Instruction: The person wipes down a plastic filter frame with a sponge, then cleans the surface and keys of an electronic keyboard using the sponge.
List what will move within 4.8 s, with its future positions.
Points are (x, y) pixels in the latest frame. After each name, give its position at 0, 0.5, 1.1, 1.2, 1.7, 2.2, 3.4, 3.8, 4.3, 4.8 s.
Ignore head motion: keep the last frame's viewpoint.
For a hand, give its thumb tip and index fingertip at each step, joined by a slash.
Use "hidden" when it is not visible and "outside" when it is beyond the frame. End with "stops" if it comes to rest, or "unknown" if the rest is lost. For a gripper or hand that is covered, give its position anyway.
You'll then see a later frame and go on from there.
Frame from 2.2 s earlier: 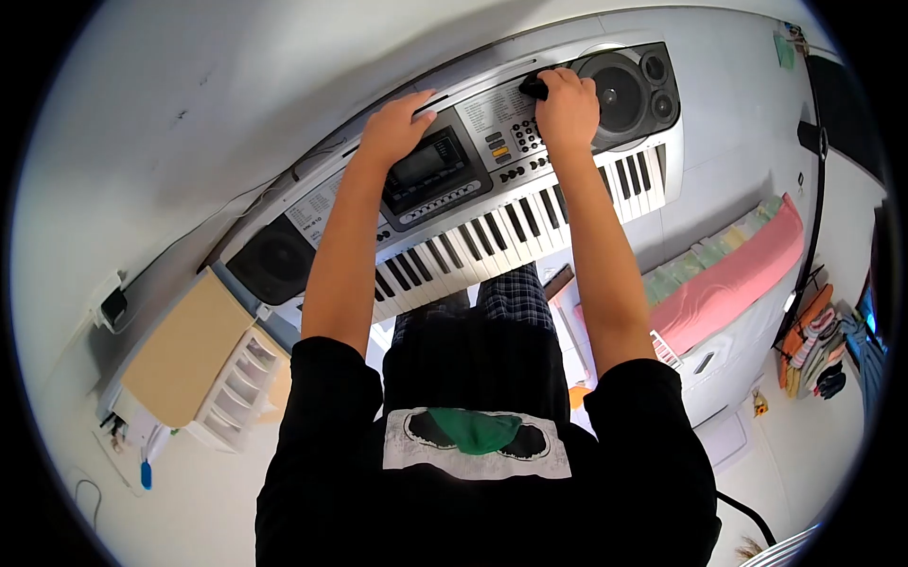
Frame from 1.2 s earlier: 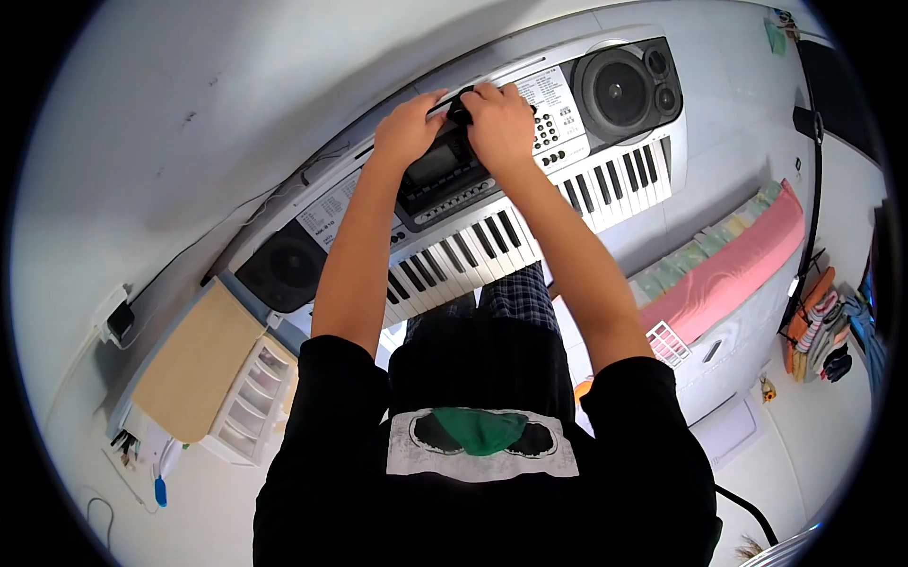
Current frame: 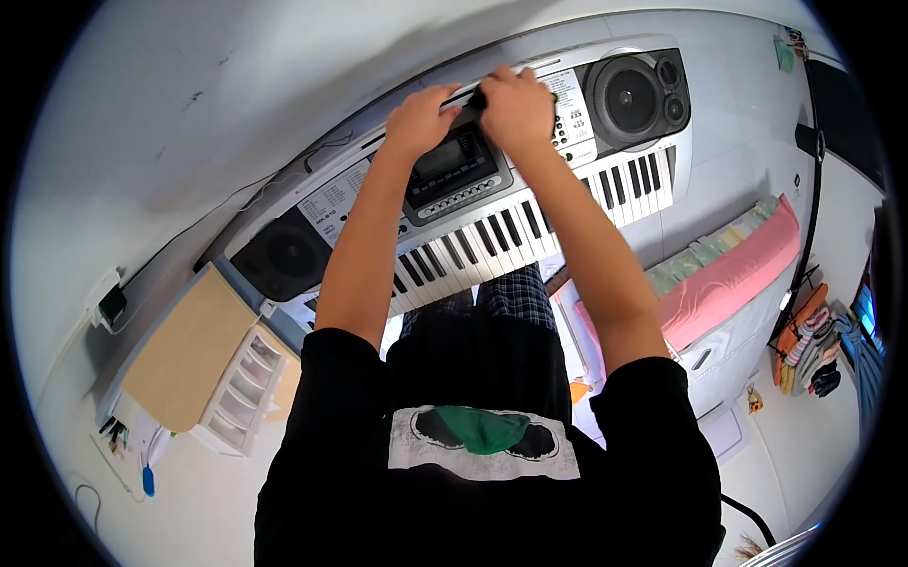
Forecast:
black and yellow sponge: (480, 98) (551, 70) (479, 101) (450, 113) (343, 173) (302, 206) (517, 144) (572, 81) (560, 69) (493, 180)
left hand: (457, 108)/(458, 87) (448, 109)/(453, 88) (318, 179)/(329, 154) (314, 181)/(325, 156) (281, 214)/(286, 188) (277, 216)/(282, 188) (446, 135)/(441, 101) (454, 123)/(446, 90) (453, 125)/(448, 92) (445, 122)/(448, 93)
right hand: (498, 102)/(490, 89) (560, 74)/(553, 60) (488, 106)/(483, 89) (463, 121)/(454, 101) (351, 170)/(352, 166) (303, 200)/(305, 193) (513, 164)/(513, 134) (583, 89)/(581, 79) (571, 75)/(568, 66) (504, 180)/(497, 169)

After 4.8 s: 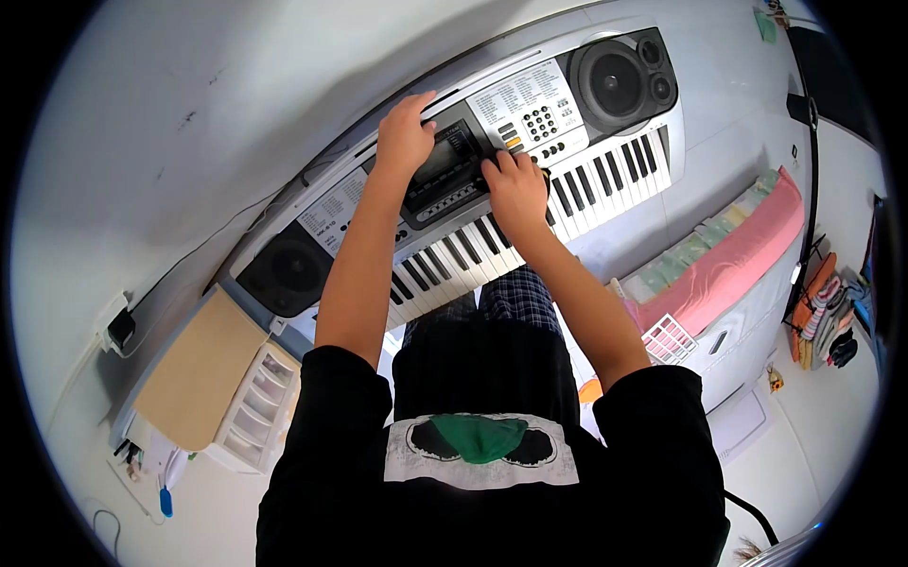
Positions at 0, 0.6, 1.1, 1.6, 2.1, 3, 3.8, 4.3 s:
black and yellow sponge: (485, 176) (485, 165) (484, 164) (522, 182) (569, 164) (588, 149) (575, 144) (573, 142)
left hand: (432, 124)/(431, 95) (410, 125)/(430, 93) (430, 114)/(432, 93) stops
right hand: (496, 175)/(488, 164) (497, 176)/(485, 153) (492, 180)/(488, 149) (528, 201)/(524, 175) (572, 181)/(574, 158) (590, 161)/(593, 141) (580, 155)/(579, 134) (582, 153)/(578, 130)

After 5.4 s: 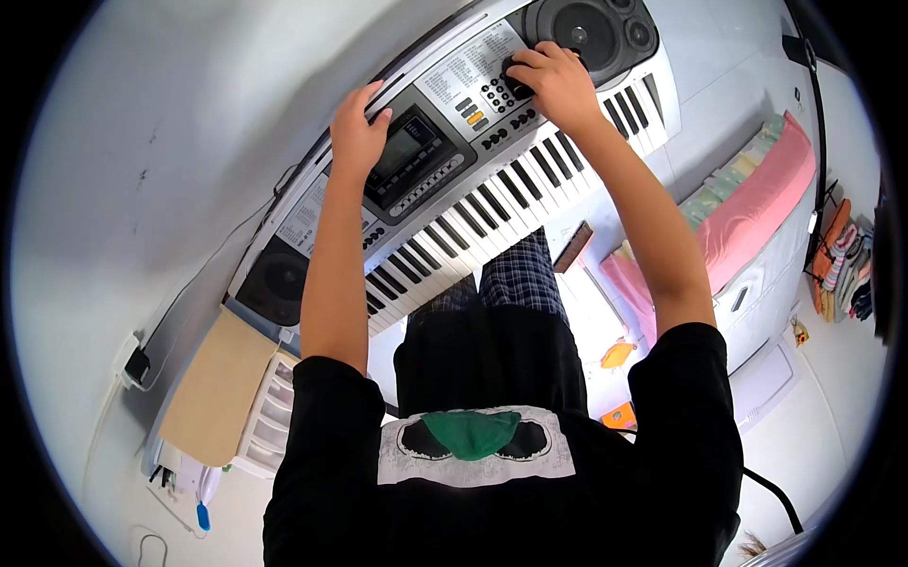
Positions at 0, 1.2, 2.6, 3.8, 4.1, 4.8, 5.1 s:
black and yellow sponge: (521, 78) (487, 126) (495, 81) (511, 97) (502, 129) (458, 105) (482, 111)
right hand: (534, 82)/(515, 72) (498, 128)/(481, 118) (486, 101)/(468, 85) (495, 119)/(487, 107) (511, 137)/(498, 125) (468, 107)/(454, 95) (489, 116)/(477, 102)

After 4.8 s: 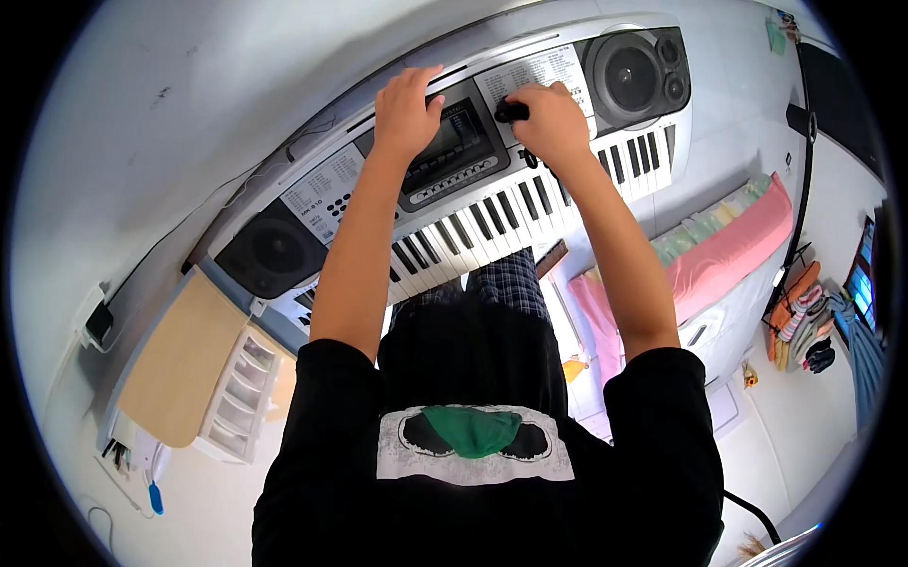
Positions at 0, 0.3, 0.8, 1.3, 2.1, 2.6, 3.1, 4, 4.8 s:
black and yellow sponge: (515, 112) (532, 122) (533, 130) (492, 125) (500, 163) (496, 145) (490, 149) (475, 107) (510, 226)
right hand: (526, 117)/(513, 101) (538, 129)/(529, 113) (541, 141)/(536, 120) (497, 145)/(497, 111) (503, 177)/(504, 145) (500, 160)/(502, 126) (502, 166)/(501, 140) (483, 120)/(482, 90) (508, 240)/(517, 209)

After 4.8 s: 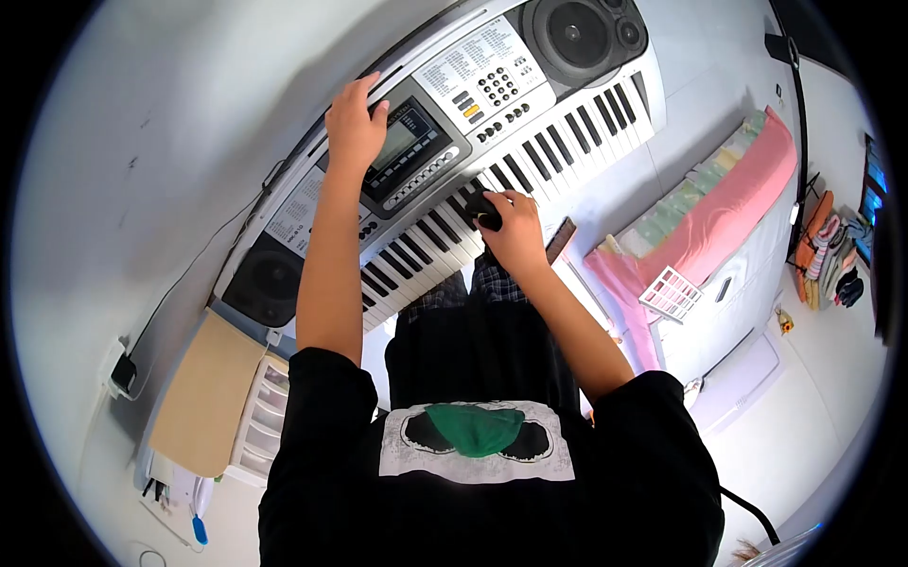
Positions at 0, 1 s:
black and yellow sponge: (485, 211) (501, 164)
right hand: (487, 226)/(487, 193) (501, 182)/(497, 153)

